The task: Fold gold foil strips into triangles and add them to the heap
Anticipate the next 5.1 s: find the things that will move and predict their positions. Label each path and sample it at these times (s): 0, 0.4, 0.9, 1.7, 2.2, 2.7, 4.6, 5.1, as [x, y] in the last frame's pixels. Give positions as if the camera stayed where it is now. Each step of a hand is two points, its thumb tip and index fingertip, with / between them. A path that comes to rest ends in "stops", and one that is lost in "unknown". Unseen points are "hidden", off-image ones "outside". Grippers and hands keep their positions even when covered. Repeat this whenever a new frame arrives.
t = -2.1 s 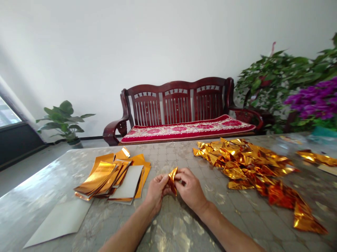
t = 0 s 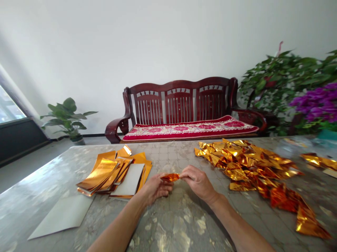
folded gold foil triangle: [170, 178] [175, 176] [174, 179] [176, 178] [237, 148] hidden hidden hidden
left hand: [169, 177]/[171, 175] [165, 179]/[172, 173] [167, 180]/[168, 183] [169, 180]/[170, 174] [151, 170]/[155, 166] [125, 160]/[127, 157] unknown
right hand: [182, 176]/[179, 179] [186, 174]/[183, 177] [185, 178]/[181, 181] [188, 176]/[182, 176] [239, 152]/[242, 148] [260, 155]/[261, 145] [199, 171]/[194, 172] [199, 171]/[194, 172]

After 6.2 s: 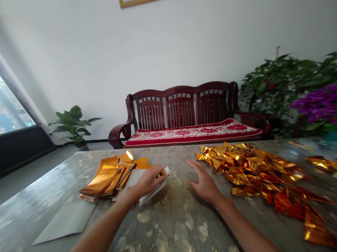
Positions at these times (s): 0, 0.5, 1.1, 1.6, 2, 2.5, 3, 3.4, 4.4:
gold foil sheet with white back: [155, 188] [179, 176] [177, 177] stops
left hand: [164, 175]/[163, 179] [178, 185]/[178, 178] [172, 188]/[175, 190] [170, 187]/[171, 191] [169, 186]/[169, 191] [168, 185]/[166, 192] [169, 184]/[164, 190] [168, 184]/[164, 190] [172, 188]/[178, 187]
right hand: [194, 181]/[188, 162] [190, 178]/[187, 180] [184, 190]/[185, 192] [186, 190]/[183, 189] [187, 183]/[185, 187] [187, 182]/[190, 189] stops

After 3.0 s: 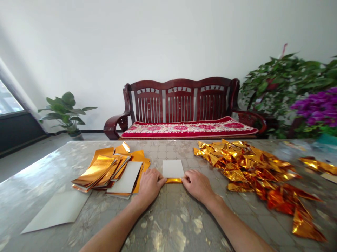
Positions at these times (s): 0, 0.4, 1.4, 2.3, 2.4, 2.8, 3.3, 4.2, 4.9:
gold foil sheet with white back: [173, 171] [173, 171] [173, 170] [172, 169] [171, 170] [165, 174] [168, 176] [174, 170] [175, 173]
left hand: [165, 178]/[161, 183] [165, 178]/[161, 183] [169, 181]/[175, 180] [167, 188]/[170, 186] [165, 189]/[169, 186] [172, 193]/[172, 194] [179, 193]/[180, 197] [170, 180]/[169, 183] [168, 179]/[164, 187]
right hand: [185, 177]/[187, 182] [185, 176]/[187, 182] [184, 176]/[186, 180] [182, 184]/[177, 183] [184, 184]/[179, 183] [190, 176]/[188, 177] [182, 178]/[183, 180] [180, 181]/[179, 183] [185, 178]/[184, 181]

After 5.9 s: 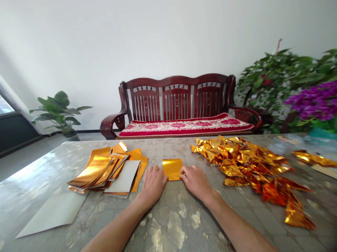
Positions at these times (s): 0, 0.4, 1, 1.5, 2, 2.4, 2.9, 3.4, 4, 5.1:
gold foil sheet with white back: [173, 169] [173, 168] [173, 170] [168, 174] [171, 183] [167, 194] [167, 192] [175, 171] [174, 172] [172, 173]
left hand: [165, 175]/[162, 176] [173, 184]/[176, 183] [167, 187]/[170, 184] [170, 191]/[175, 192] [167, 176]/[171, 169] [168, 181]/[167, 175] [167, 176]/[164, 177] [168, 174]/[171, 172] [168, 180]/[167, 184] [166, 175]/[161, 178]
right hand: [182, 174]/[183, 175] [183, 174]/[183, 173] [186, 173]/[186, 167] [180, 174]/[183, 174] [177, 181]/[177, 178] [175, 184]/[175, 181] [172, 185]/[176, 182] [183, 172]/[178, 173] [179, 182]/[180, 184] [181, 177]/[181, 177]

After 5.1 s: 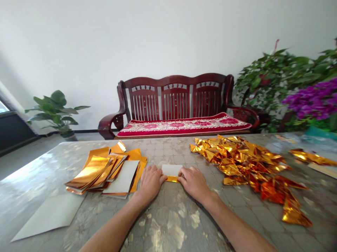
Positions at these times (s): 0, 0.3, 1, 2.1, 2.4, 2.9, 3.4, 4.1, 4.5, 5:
gold foil sheet with white back: [172, 172] [172, 172] [172, 173] [171, 182] [170, 185] [173, 177] [173, 176] [173, 173] stops
left hand: [165, 175]/[160, 177] [166, 176]/[166, 174] [165, 190]/[169, 184] [160, 177]/[169, 172] [160, 176]/[169, 171] [166, 186]/[176, 182] [172, 188]/[172, 177] [168, 173]/[166, 179] [165, 173]/[164, 175] [163, 173]/[162, 175]
right hand: [180, 177]/[181, 177] [181, 177]/[180, 176] [182, 176]/[181, 172] [178, 180]/[170, 181] [176, 182]/[170, 183] [181, 178]/[177, 178] [181, 182]/[179, 178] [181, 171]/[182, 176] [181, 171]/[181, 174] [181, 171]/[180, 173]

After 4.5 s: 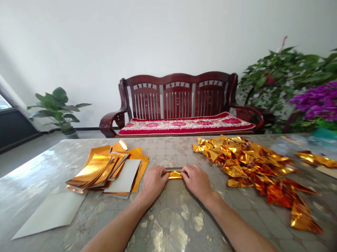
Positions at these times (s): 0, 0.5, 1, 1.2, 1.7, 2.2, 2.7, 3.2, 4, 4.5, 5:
left hand: [168, 173]/[166, 175] [166, 173]/[164, 175] [166, 170]/[164, 175] [165, 171]/[163, 175] [165, 172]/[162, 170] [166, 171]/[167, 170] [165, 171]/[163, 174] [163, 170]/[162, 174] [166, 174]/[169, 178] [181, 190]/[179, 174] [181, 192]/[178, 176]

